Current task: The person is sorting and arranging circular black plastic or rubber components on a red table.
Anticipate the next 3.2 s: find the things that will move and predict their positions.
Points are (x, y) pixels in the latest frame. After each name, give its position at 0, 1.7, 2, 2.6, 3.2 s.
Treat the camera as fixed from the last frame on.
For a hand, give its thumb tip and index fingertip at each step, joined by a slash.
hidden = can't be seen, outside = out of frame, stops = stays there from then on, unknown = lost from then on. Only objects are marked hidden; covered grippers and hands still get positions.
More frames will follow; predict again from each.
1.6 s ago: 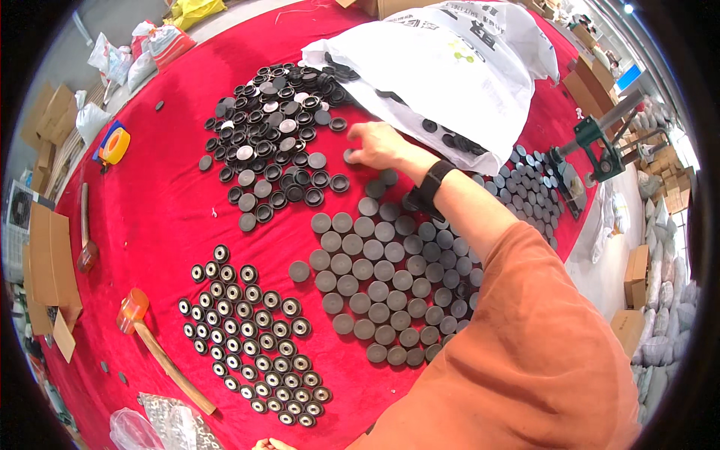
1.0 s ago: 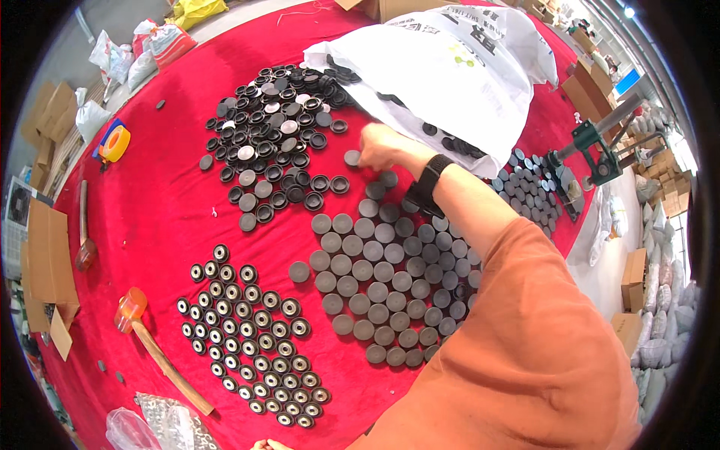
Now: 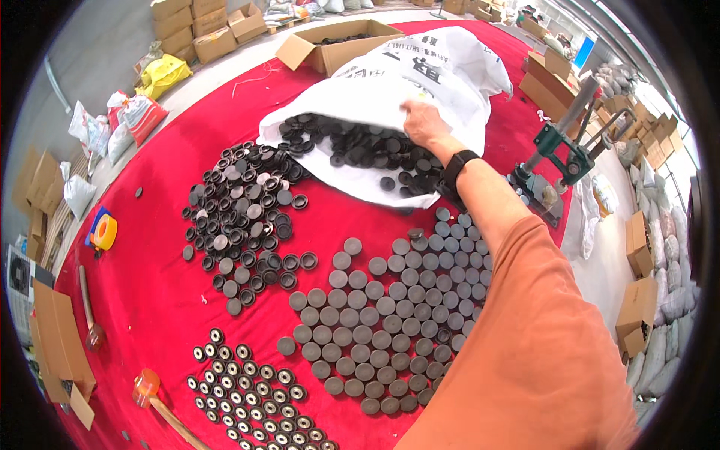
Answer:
white woven sack: (399, 103) (393, 126) (393, 126) (393, 126) (399, 119)
small bunch of black discs with holes: hidden (354, 177) (338, 202) (339, 307) (343, 420)
right hand: (411, 116)/(402, 98) (342, 159)/(334, 165) (334, 200)/(338, 196) (349, 430)/(340, 422) (398, 163)/(400, 150)

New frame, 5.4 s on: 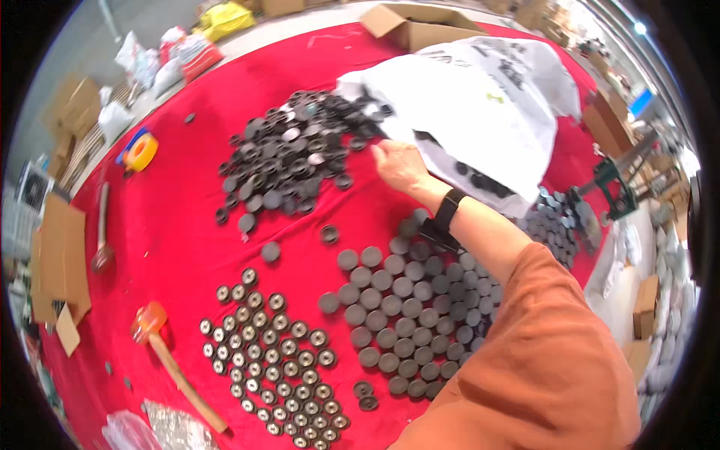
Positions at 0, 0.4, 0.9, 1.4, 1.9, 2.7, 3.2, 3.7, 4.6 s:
white woven sack: (470, 110) (487, 96) (464, 100) (477, 114) stops
heap of black plastic caps: hidden (445, 110) (457, 133) (427, 130) (372, 201) (328, 232) hidden hidden hidden
right hand: (371, 151)/(377, 155) (475, 110)/(487, 95) (465, 105)/(470, 99) (416, 124)/(426, 118) (344, 164)/(354, 152) (308, 222)/(310, 208) (320, 211)/(337, 201) (296, 234)/(297, 216) (294, 252)/(302, 236)

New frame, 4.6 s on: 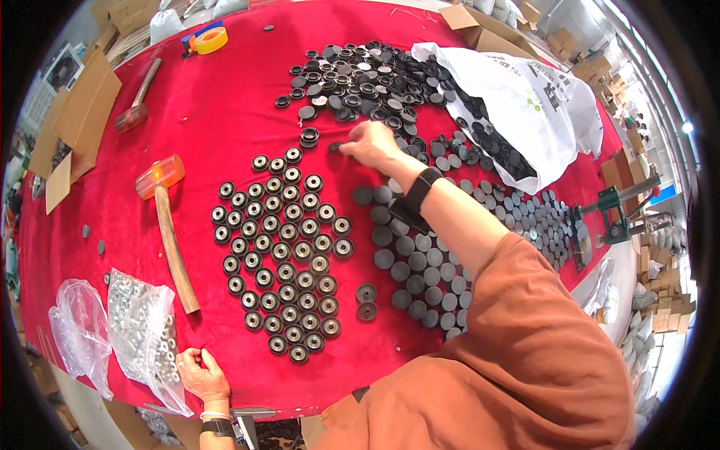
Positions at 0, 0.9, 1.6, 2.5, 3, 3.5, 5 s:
right hand: (340, 151)/(349, 143) (330, 199)/(322, 186) (371, 206)/(374, 196) (305, 152)/(304, 148) (305, 174)/(294, 147) (345, 190)/(336, 174) (292, 168)/(288, 160)

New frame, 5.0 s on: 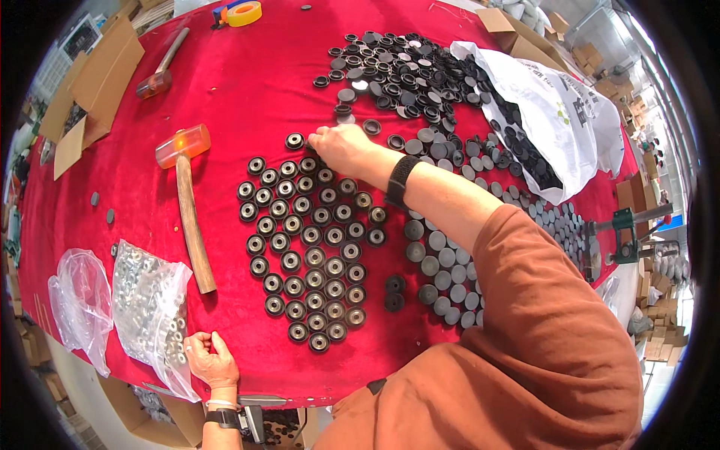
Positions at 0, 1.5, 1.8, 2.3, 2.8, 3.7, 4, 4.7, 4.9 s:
black cap with metal insert: (295, 141) (295, 141) (295, 141) (292, 140) (321, 147) (376, 162) hidden hidden hidden
right hand: (324, 151)/(321, 142) (427, 135)/(435, 124) (434, 129)/(445, 125) (303, 140)/(300, 133) (303, 166)/(305, 165) (377, 174)/(375, 155) (359, 162)/(372, 159) (415, 141)/(418, 131) (341, 156)/(337, 149)

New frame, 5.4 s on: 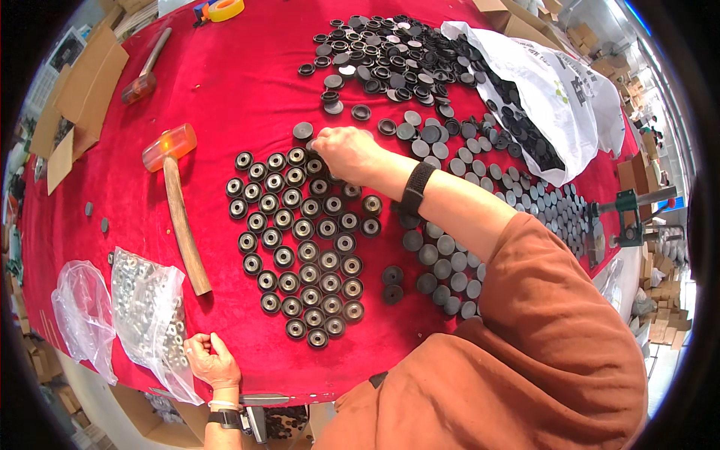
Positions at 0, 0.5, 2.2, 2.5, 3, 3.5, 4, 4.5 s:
handful of dark gray caps: hidden hidden hidden hidden (462, 125) (512, 140) (486, 133) (491, 138)
right hand: (330, 160)/(321, 152) (326, 170)/(320, 160) (498, 131)/(498, 127) (464, 116)/(467, 108) (461, 131)/(466, 125) (511, 127)/(504, 129) (487, 134)/(489, 127) (486, 138)/(491, 133)

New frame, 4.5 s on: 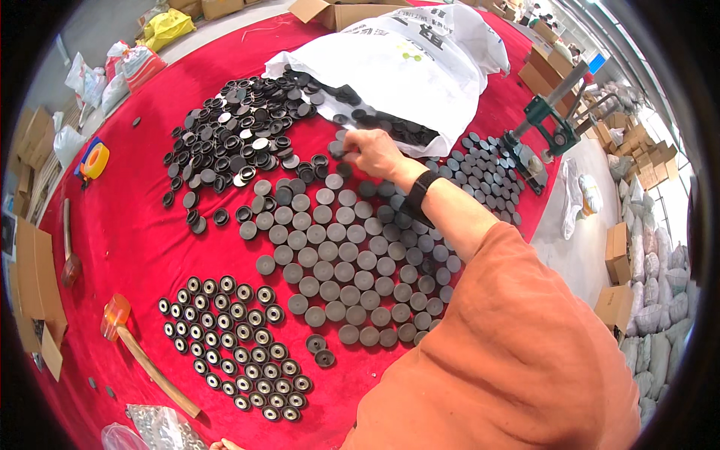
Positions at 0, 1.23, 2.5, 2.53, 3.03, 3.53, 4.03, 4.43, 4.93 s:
handful of dark gray caps: (350, 154) (381, 143) hidden hidden (347, 142) (354, 126) (373, 119) (388, 113) (364, 150)
right hand: (345, 158)/(347, 149) (366, 125)/(357, 125) (341, 124)/(344, 120) (342, 127)/(343, 121) (349, 149)/(342, 139) (345, 121)/(348, 127) (330, 125)/(340, 114) (382, 94)/(374, 102) (359, 167)/(365, 142)

